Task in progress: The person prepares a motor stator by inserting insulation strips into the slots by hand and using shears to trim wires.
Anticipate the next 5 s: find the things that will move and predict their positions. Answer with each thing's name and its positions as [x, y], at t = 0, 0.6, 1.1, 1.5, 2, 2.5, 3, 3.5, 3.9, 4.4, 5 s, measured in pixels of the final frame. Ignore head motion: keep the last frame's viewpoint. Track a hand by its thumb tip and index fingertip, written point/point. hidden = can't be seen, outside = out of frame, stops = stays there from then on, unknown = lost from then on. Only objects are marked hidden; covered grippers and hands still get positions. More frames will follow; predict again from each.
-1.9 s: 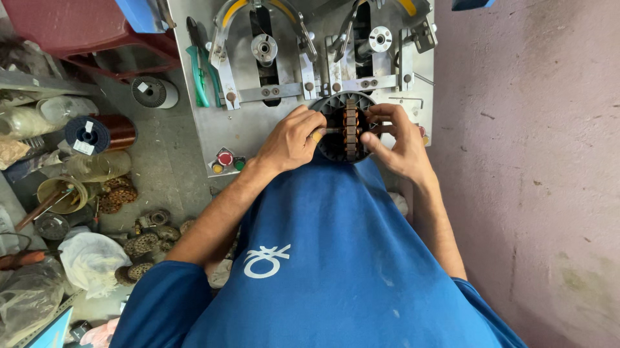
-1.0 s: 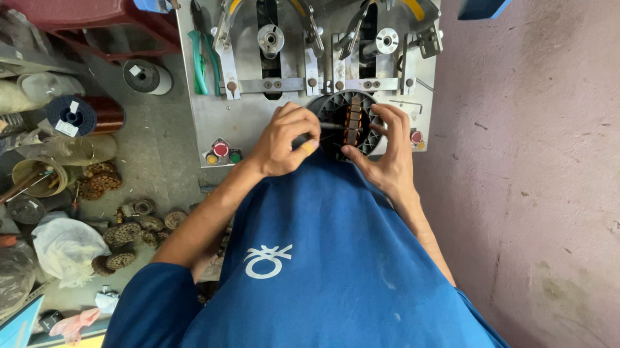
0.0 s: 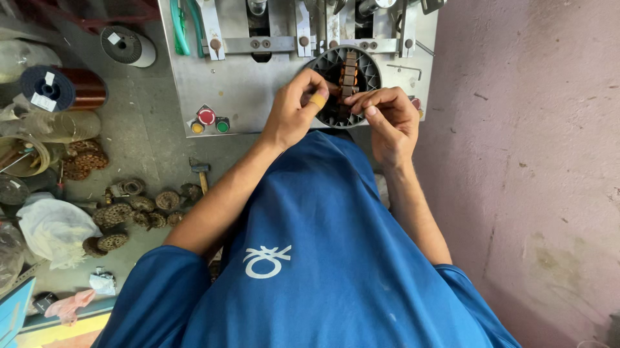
copper-wound motor stator with shaft: [349, 83] [351, 93] [353, 101] [357, 77] [341, 74] [337, 73] [341, 76] [337, 81] [336, 81] [340, 83] [342, 82]
left hand: [325, 89]/[325, 93] [325, 102]/[324, 104] [343, 98]/[341, 98] [366, 111]/[376, 90] [341, 105]/[351, 90] [337, 106]/[340, 98] [339, 99]/[339, 94] [335, 102]/[330, 99] [335, 103]/[332, 101] [335, 107]/[333, 103] [336, 108]/[333, 105]
right hand: [368, 107]/[368, 104] [365, 97]/[368, 94] [390, 102]/[401, 93] [413, 88]/[429, 98] [393, 89]/[396, 79] [382, 87]/[394, 82] [383, 83]/[399, 79] [345, 115]/[344, 88] [350, 94]/[351, 92] [346, 109]/[345, 104] [347, 113]/[348, 108]

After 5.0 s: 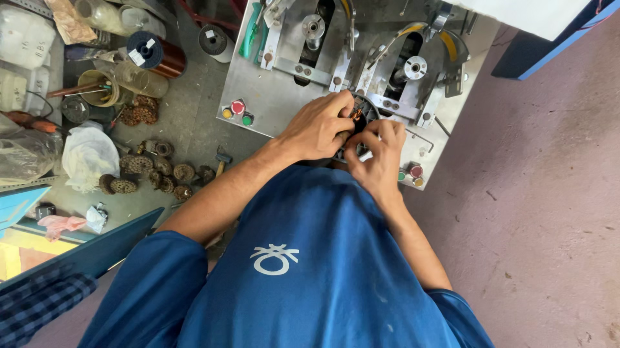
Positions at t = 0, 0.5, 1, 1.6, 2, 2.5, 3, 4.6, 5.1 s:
copper-wound motor stator with shaft: [356, 116] [355, 115] [355, 111] [356, 119] [350, 130] [351, 127] [344, 118] hidden hidden
left hand: [343, 136]/[341, 132] [346, 135]/[343, 133] [346, 136]/[341, 134] [348, 129]/[343, 130] [372, 108]/[381, 101] [362, 113]/[362, 108] [328, 102]/[325, 101] unknown
right hand: [352, 145]/[355, 141] [361, 140]/[362, 137] [366, 135]/[367, 133] [364, 134]/[366, 131] [364, 141]/[368, 137] [364, 125]/[380, 121] [360, 120]/[370, 124] outside outside

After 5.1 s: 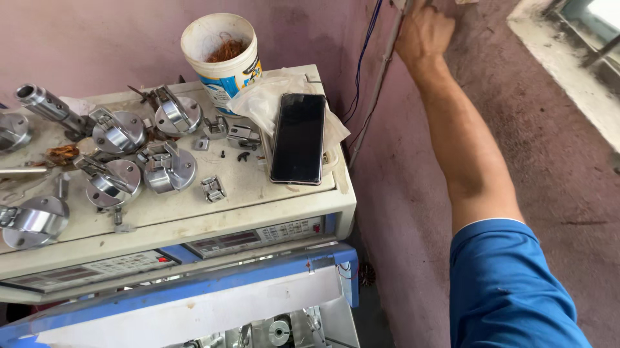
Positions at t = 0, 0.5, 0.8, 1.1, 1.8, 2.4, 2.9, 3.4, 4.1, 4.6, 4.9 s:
right hand: [412, 28]/[427, 1] [388, 175]/[390, 166] outside outside outside outside outside outside outside outside outside

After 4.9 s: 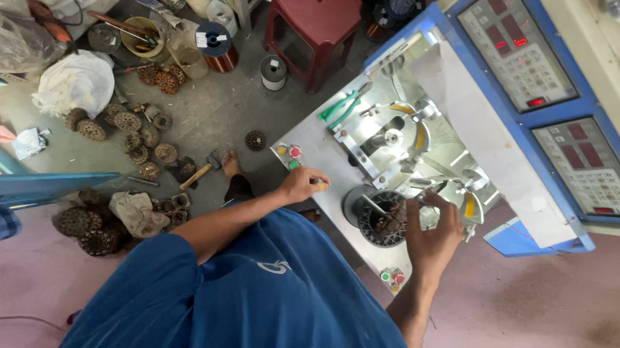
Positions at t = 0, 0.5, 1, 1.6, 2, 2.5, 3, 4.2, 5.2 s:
copper-wound motor stator with shaft: [390, 221] [390, 221] hidden hidden hidden hidden hidden [439, 222] [417, 220]
blue-handled scissors: hidden hidden hidden outside outside outside outside [393, 320] [423, 288]
dark green-handled screwdriver: hidden hidden hidden outside outside outside [326, 7] [378, 337] [433, 310]
left hand: [327, 187]/[328, 183] [157, 128]/[157, 125] [181, 176]/[187, 177] [224, 135]/[221, 135] [235, 136]/[237, 137] [224, 124]/[224, 126] [253, 56]/[258, 58] [467, 236]/[478, 224] [447, 227]/[443, 220]
right hand: [409, 202]/[426, 197] [292, 67]/[299, 55] outside outside outside outside [311, 12]/[316, 10] [372, 325]/[369, 307] [423, 301]/[411, 293]

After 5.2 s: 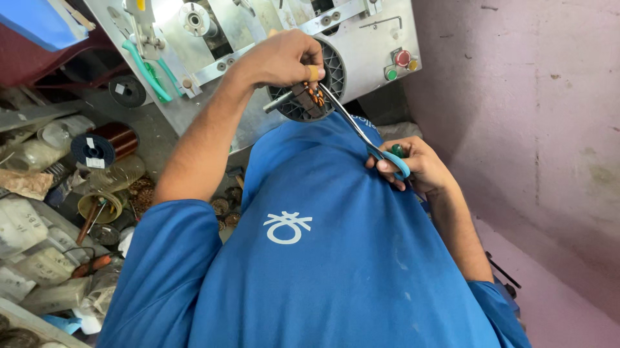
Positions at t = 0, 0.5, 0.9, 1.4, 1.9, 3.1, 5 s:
copper-wound motor stator with shaft: [308, 97] [311, 100] [311, 98] [312, 93] [309, 97] [311, 102] [335, 103]
blue-handled scissors: [373, 147] [372, 143] [372, 142] [372, 141] [374, 144] [367, 145] [359, 99]
dark green-handled screwdriver: [397, 152] [396, 149] [399, 148] [399, 147] [400, 150] [393, 145] [366, 110]
left hand: [319, 76]/[313, 72] [322, 78]/[317, 72] [324, 69]/[319, 69] [323, 65]/[319, 63] [314, 81]/[315, 78] [317, 72]/[309, 71] outside
right hand: [379, 164]/[371, 164] [376, 166]/[373, 161] [375, 165]/[372, 159] [382, 162]/[373, 160] [382, 165]/[373, 162] [374, 158]/[365, 157] [351, 115]/[367, 113]

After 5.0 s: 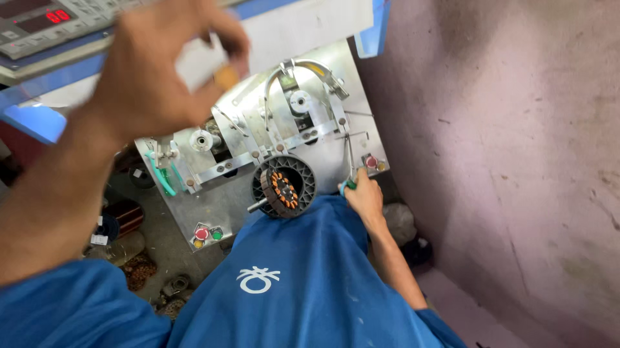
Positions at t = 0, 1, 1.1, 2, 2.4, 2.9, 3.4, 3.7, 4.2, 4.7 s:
blue-handled scissors: [349, 172] [322, 183] [322, 183] [322, 183] [322, 183] [322, 183] [322, 183] [322, 183] [322, 183] hidden
dark green-handled screwdriver: [351, 183] [317, 177] [317, 177] [317, 177] [317, 177] [317, 177] [317, 177] [317, 177] [317, 177] hidden
white and blue tub of copper wire scraps: hidden hidden hidden outside [239, 200] [252, 216] [245, 221] [238, 231] [264, 219] [284, 197]
left hand: [247, 109]/[247, 95] [229, 204]/[226, 192] [221, 201]/[219, 189] [182, 191]/[145, 162] [251, 251]/[189, 222] [262, 279]/[241, 260] [263, 244]/[255, 240] [283, 219]/[282, 214] [245, 250]/[269, 242] [266, 241]/[212, 198]
right hand: [342, 186]/[357, 184] outside unknown

